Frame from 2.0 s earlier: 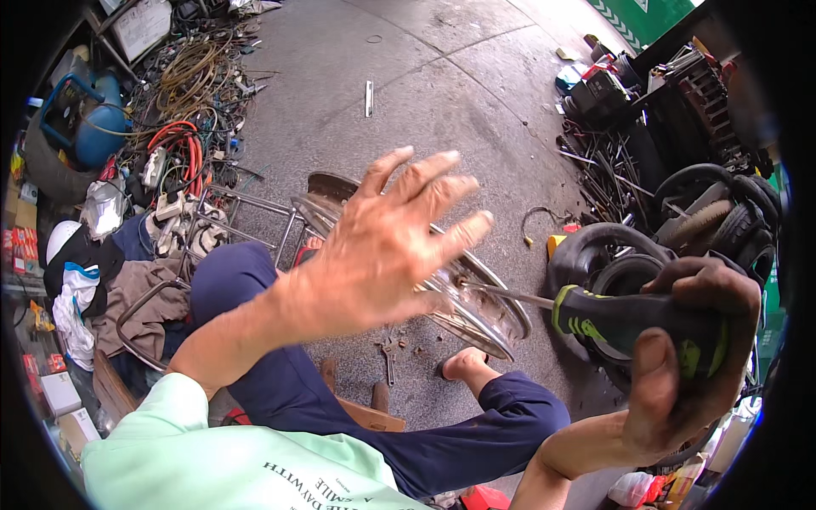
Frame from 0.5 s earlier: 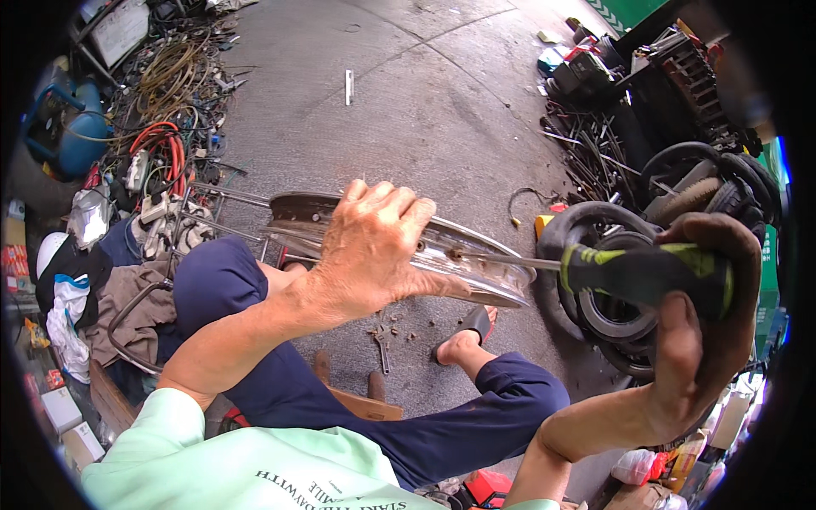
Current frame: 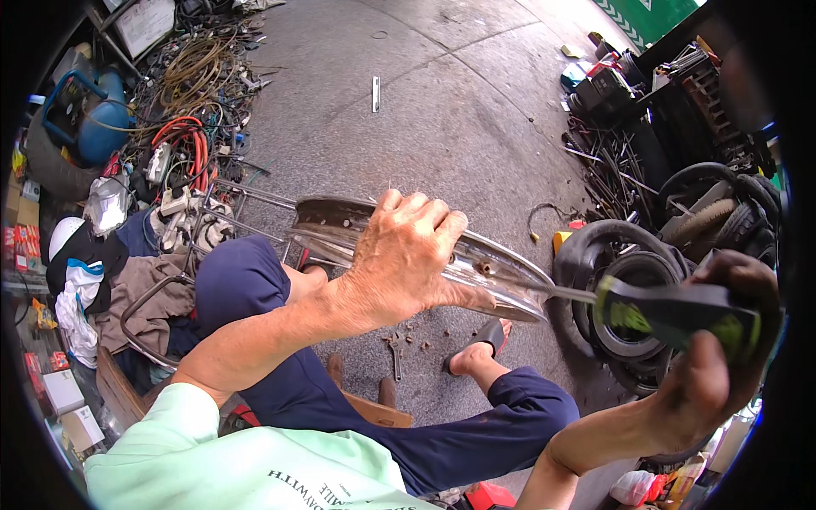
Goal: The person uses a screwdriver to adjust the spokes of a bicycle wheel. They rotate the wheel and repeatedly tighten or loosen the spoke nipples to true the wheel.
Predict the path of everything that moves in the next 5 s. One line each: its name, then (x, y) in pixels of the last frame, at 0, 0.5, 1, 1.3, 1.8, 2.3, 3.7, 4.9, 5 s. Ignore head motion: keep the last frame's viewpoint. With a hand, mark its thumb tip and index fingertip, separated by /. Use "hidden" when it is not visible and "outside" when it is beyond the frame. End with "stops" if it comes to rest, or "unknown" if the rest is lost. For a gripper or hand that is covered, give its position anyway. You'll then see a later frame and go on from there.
spoked metal wheel: (423, 261) (397, 257) (385, 267) (397, 272) (407, 267) (405, 268) (397, 260) (396, 264) (395, 267)
black and green screwdriver: (635, 310) (539, 316) (525, 269) (566, 306) (484, 349) (649, 326) (575, 232) (556, 214) (558, 223)
left hand: (484, 310)/(452, 224) (479, 298)/(447, 232) (438, 292)/(470, 212) (445, 306)/(415, 230) (452, 227)/(441, 200) (436, 258)/(436, 241) (460, 243)/(432, 246) (465, 226)/(434, 236) (464, 226)/(434, 236)
right hand: (698, 354)/(738, 251) (491, 267)/(516, 283) (498, 265)/(512, 262) (533, 293)/(549, 289) (463, 344)/(469, 328) (769, 329)/(758, 316) (748, 163)/(684, 144) (704, 138)/(648, 89) (708, 153)/(657, 96)

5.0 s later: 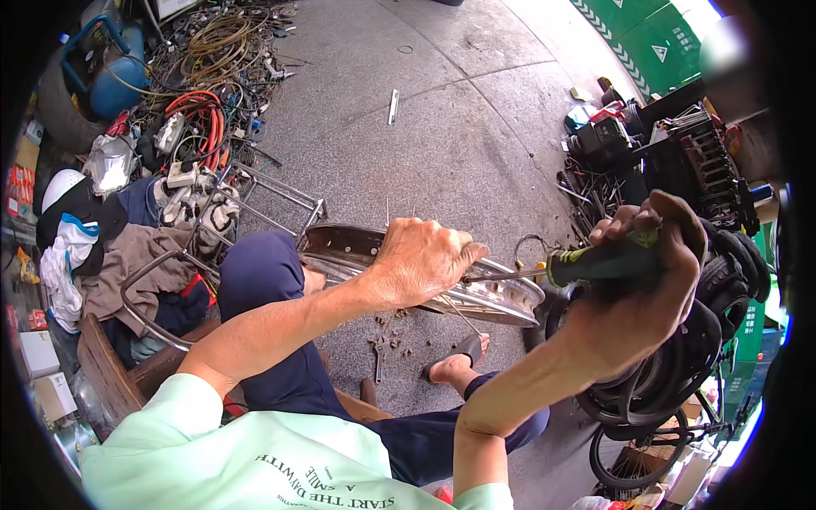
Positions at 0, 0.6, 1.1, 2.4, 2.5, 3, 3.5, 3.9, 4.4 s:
spoked metal wheel: (425, 278) (428, 284) (441, 287) (422, 283) stops
black and green screwdriver: (576, 265) (587, 263) (585, 287) (571, 271) (565, 276) (567, 274) (569, 268) (555, 259) (566, 265)
left hand: (487, 252)/(456, 256) (487, 256)/(460, 256) (488, 259)/(470, 262) (504, 266)/(478, 275) (506, 271)/(472, 278) (508, 282)/(468, 284) (501, 282)/(487, 273) (497, 274)/(484, 274) (499, 273)/(487, 263)
right hand: (681, 237)/(658, 194) (691, 212)/(657, 196) (716, 232)/(666, 270) (618, 209)/(649, 233) (603, 232)/(637, 226) (608, 254)/(636, 216) (707, 205)/(669, 218) (697, 191)/(663, 216) (707, 222)/(674, 235)

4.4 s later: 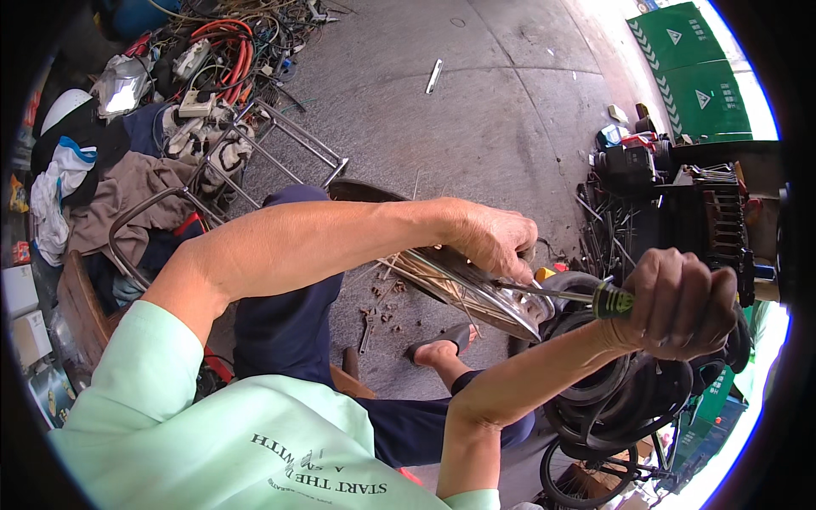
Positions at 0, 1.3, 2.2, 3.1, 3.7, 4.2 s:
right hand: (734, 308)/(708, 311) (736, 302)/(707, 309) (742, 321)/(714, 329) (686, 256)/(688, 262) (663, 294)/(688, 264) (666, 307)/(689, 272)

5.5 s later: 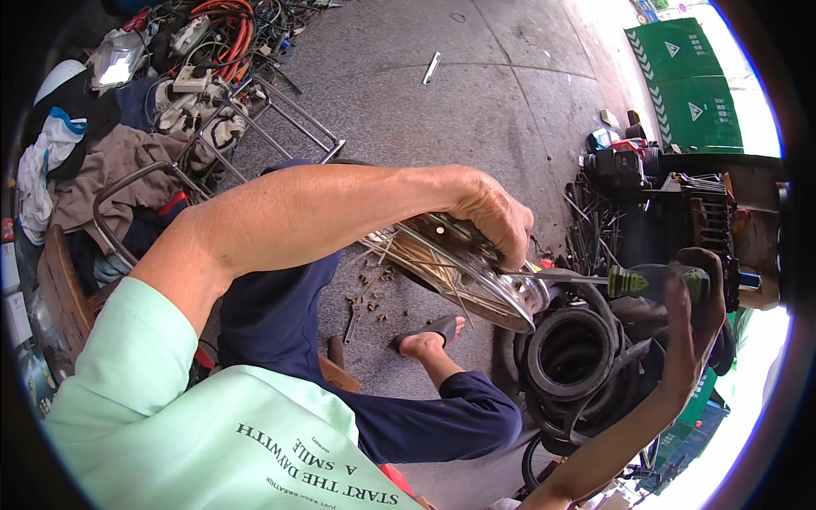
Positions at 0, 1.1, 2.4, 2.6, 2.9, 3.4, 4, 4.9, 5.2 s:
black and green screwdriver: (618, 282) (619, 280) (619, 279) (619, 279) (619, 284) (620, 282) (619, 286) (622, 296) (622, 299)
right hand: (676, 273)/(685, 257) (690, 277)/(683, 261) (687, 270)/(688, 262) (685, 278)/(689, 262) (689, 272)/(694, 262) (693, 284)/(689, 277) (694, 290)/(690, 273) (687, 292)/(688, 279) (694, 308)/(695, 278)

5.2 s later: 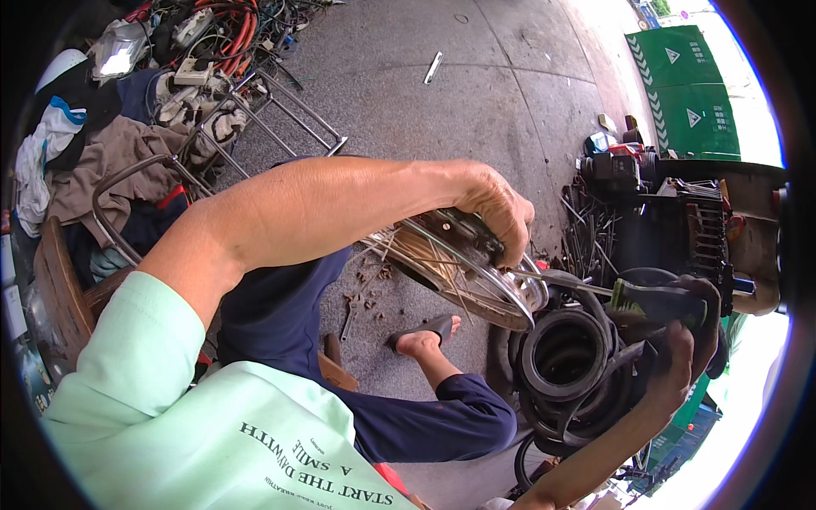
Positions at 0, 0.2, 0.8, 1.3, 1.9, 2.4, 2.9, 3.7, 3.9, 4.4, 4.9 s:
black and green screwdriver: (620, 297) (617, 293) (599, 344) (534, 272) (534, 278) (642, 327) (624, 308) (615, 300) (617, 303) (615, 299) (618, 305)
right hand: (690, 307)/(691, 278) (677, 293)/(685, 275) (637, 285)/(626, 290) (509, 264)/(517, 276) (507, 276)/(512, 269) (738, 322)/(725, 301) (733, 309)/(717, 282) (686, 303)/(691, 288) (687, 300)/(688, 290) (691, 307)/(687, 295) (688, 318)/(689, 294)

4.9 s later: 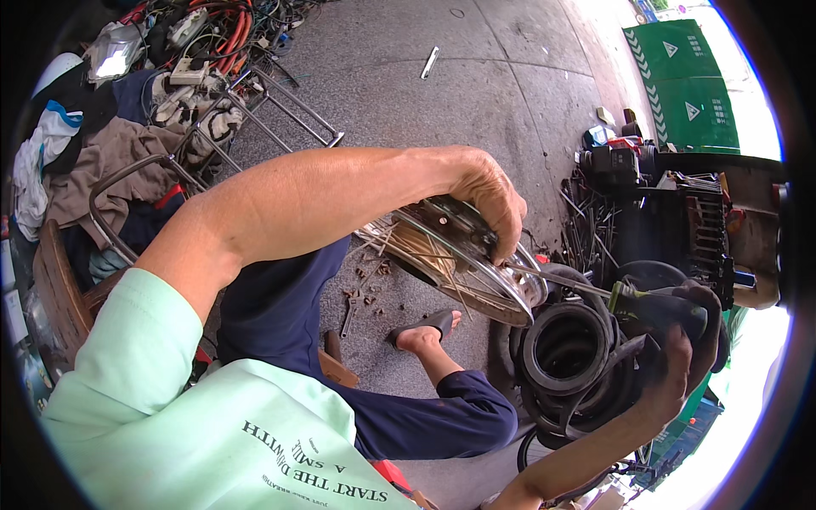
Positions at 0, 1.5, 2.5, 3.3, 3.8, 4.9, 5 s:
spoked metal wheel: (439, 249) (439, 247) (423, 239) (457, 249) (469, 227) (482, 241) (482, 238)
black and green screwdriver: (620, 300) (618, 296) (525, 316) (476, 337) (556, 286) (550, 274) (552, 270)
left hand: (487, 264)/(491, 245) (491, 267)/(495, 246) (476, 249)/(479, 251) (490, 234)/(493, 233) (500, 169)/(501, 149) (465, 168)/(479, 151) (465, 152)/(477, 138)
right hand: (691, 312)/(691, 288) (680, 310)/(690, 288) (490, 261)/(502, 268) (465, 333)/(482, 319) (541, 274)/(568, 256) (554, 274)/(570, 255) (552, 267)/(564, 249)

